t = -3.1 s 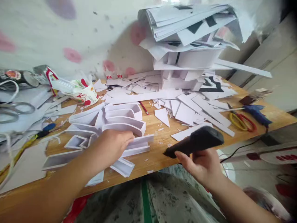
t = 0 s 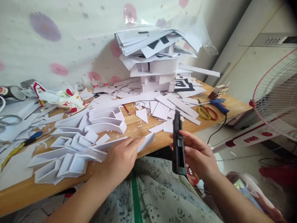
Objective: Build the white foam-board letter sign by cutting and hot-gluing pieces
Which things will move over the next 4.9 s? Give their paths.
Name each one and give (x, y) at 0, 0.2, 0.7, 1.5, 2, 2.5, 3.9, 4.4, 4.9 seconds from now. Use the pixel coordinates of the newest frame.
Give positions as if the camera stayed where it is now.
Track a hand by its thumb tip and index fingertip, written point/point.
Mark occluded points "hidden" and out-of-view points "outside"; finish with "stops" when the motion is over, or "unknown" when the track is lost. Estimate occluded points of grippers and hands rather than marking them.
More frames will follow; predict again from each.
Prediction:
black utility knife: (178, 144) (178, 150) (161, 148) (159, 147) (159, 149) (158, 150) (142, 122) stops
large white foam-board rectangle: (145, 142) (144, 142) (144, 143) (144, 144) (144, 144) (143, 144) (113, 137) (115, 138) (117, 136)
left hand: (135, 145)/(145, 138) (134, 147)/(144, 139) (135, 146)/(144, 139) (135, 147)/(144, 140) (135, 148)/(144, 140) (136, 147)/(145, 140) (110, 133)/(114, 135) (110, 135)/(113, 137) (110, 137)/(114, 140)
right hand: (185, 146)/(180, 132) (176, 153)/(176, 141) (174, 160)/(159, 139) (174, 162)/(157, 140) (174, 165)/(157, 143) (172, 165)/(157, 144) (144, 133)/(139, 130) (144, 134)/(138, 131) (133, 134)/(129, 128)

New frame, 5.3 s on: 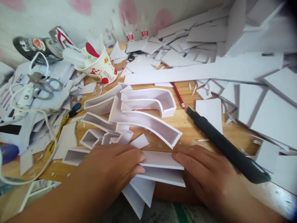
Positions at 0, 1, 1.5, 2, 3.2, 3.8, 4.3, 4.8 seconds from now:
blue hot glue gun: outside outside outside hidden (289, 210) (273, 203) (259, 202) (253, 202)
large white foam-board rectangle: (159, 160) (154, 157) (155, 158) (157, 160) outside outside outside outside
right hand: (185, 163)/(172, 159) (180, 157)/(175, 163) unknown

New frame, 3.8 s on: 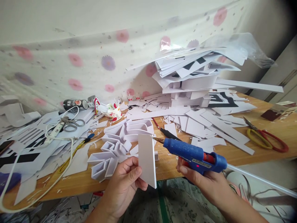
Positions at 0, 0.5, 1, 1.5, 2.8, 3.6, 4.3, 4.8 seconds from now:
blue hot glue gun: (197, 158) (196, 163) (198, 167) (197, 168) (194, 175) (195, 183) (248, 149) (283, 129)
large white foam-board rectangle: (147, 160) (146, 159) (146, 159) (145, 157) (141, 153) (137, 151) hidden hidden
left hand: (143, 168)/(143, 167) (142, 166)/(143, 166) (143, 167)/(144, 167) (143, 166)/(142, 166) (139, 163)/(138, 162) (137, 160)/(135, 158) unknown
right hand: (180, 167)/(182, 170) (181, 172)/(180, 171) (182, 177)/(182, 174) (184, 178)/(182, 172) (182, 181)/(190, 192) (184, 189)/(197, 199) (236, 152)/(240, 157) (273, 128)/(278, 132)

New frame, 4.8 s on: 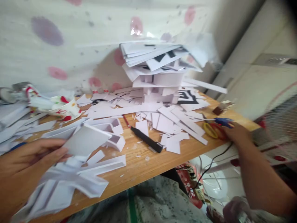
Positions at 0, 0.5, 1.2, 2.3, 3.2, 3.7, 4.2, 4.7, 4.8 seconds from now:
large white foam-board rectangle: hidden (106, 155) (109, 160) (111, 164) (110, 163) (110, 161) (109, 161) (108, 162) (108, 163)
right hand: (219, 123)/(221, 126) (141, 145)/(134, 139) (126, 153)/(118, 150) unknown

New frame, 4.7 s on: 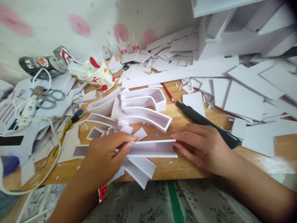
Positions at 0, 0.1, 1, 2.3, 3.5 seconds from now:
large white foam-board rectangle: (153, 144) (153, 144) (157, 138) stops
small white foam-board rectangle: hidden hidden outside (263, 129) (178, 147)
left hand: (132, 141)/(136, 142) (131, 143)/(134, 142) (130, 169)/(137, 157) (145, 183)/(153, 175) (167, 169)/(179, 158)
right hand: (176, 143)/(172, 140) (182, 142)/(176, 136) outside (265, 126)/(259, 114) (182, 161)/(176, 144)

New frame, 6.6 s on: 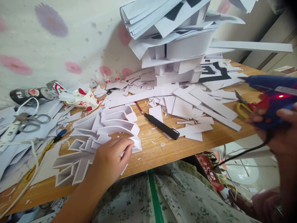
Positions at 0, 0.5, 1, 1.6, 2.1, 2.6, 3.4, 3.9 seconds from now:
blue hot glue gun: (223, 122) (180, 146) (175, 150) (174, 155) (171, 148) (164, 150) (173, 148) (179, 142)
small white foam-board rectangle: (136, 143) (124, 142) (122, 143) (121, 143) (130, 142) stops
left hand: (130, 145)/(132, 146) (115, 142)/(109, 135) (114, 143)/(112, 138) (112, 143)/(110, 139) (120, 146)/(119, 143) (121, 146)/(122, 145) (117, 148)/(120, 146) (121, 147)/(124, 144)

